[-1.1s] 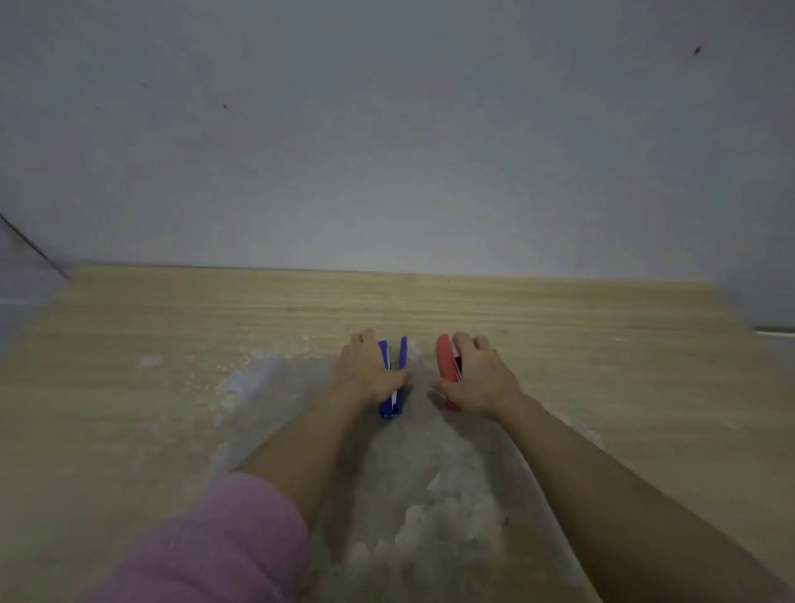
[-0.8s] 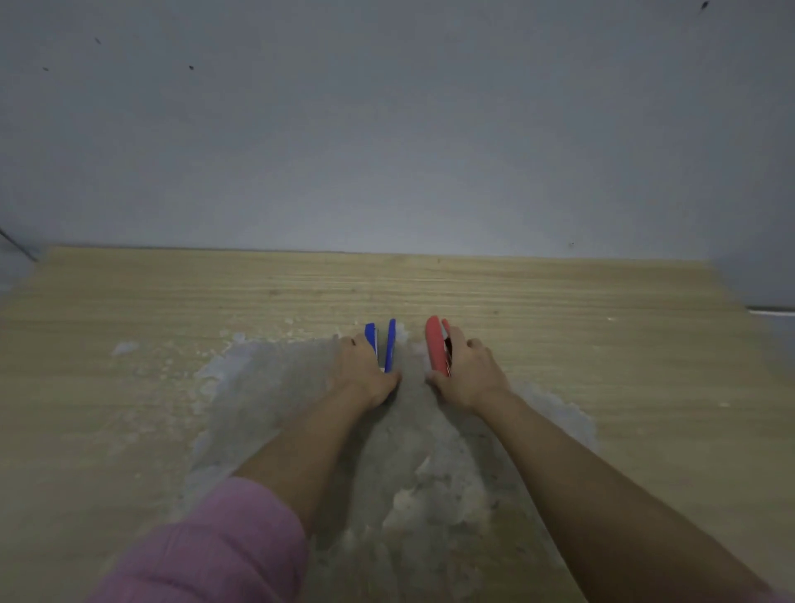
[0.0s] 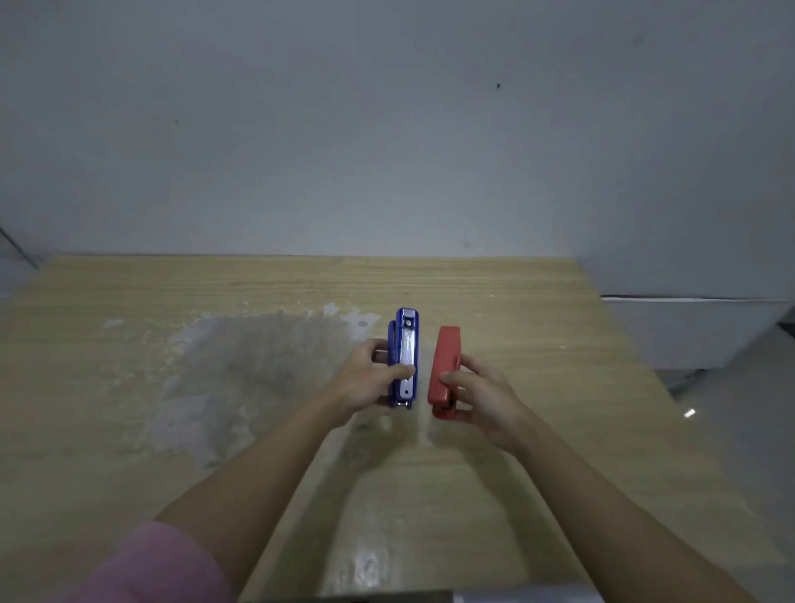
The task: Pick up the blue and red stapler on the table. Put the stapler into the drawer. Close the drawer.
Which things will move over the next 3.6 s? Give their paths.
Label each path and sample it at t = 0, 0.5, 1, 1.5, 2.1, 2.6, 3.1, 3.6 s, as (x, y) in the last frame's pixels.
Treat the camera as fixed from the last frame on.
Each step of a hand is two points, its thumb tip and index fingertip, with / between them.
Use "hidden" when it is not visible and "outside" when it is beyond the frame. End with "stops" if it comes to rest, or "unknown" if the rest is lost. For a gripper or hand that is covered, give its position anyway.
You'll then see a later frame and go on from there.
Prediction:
blue stapler: (404, 357) (564, 551) outside outside outside outside outside outside
red stapler: (445, 370) (587, 529) outside outside outside outside outside outside
white drawer: (522, 596) (522, 596) (522, 596) (522, 596) (522, 596) (522, 596) (522, 596) (547, 571)
left hand: (411, 368)/(402, 347) (582, 572)/(555, 513) outside/(592, 602) outside/(570, 590) outside outside outside outside
right hand: (439, 379)/(441, 356) (598, 566)/(580, 509) outside outside outside outside outside outside

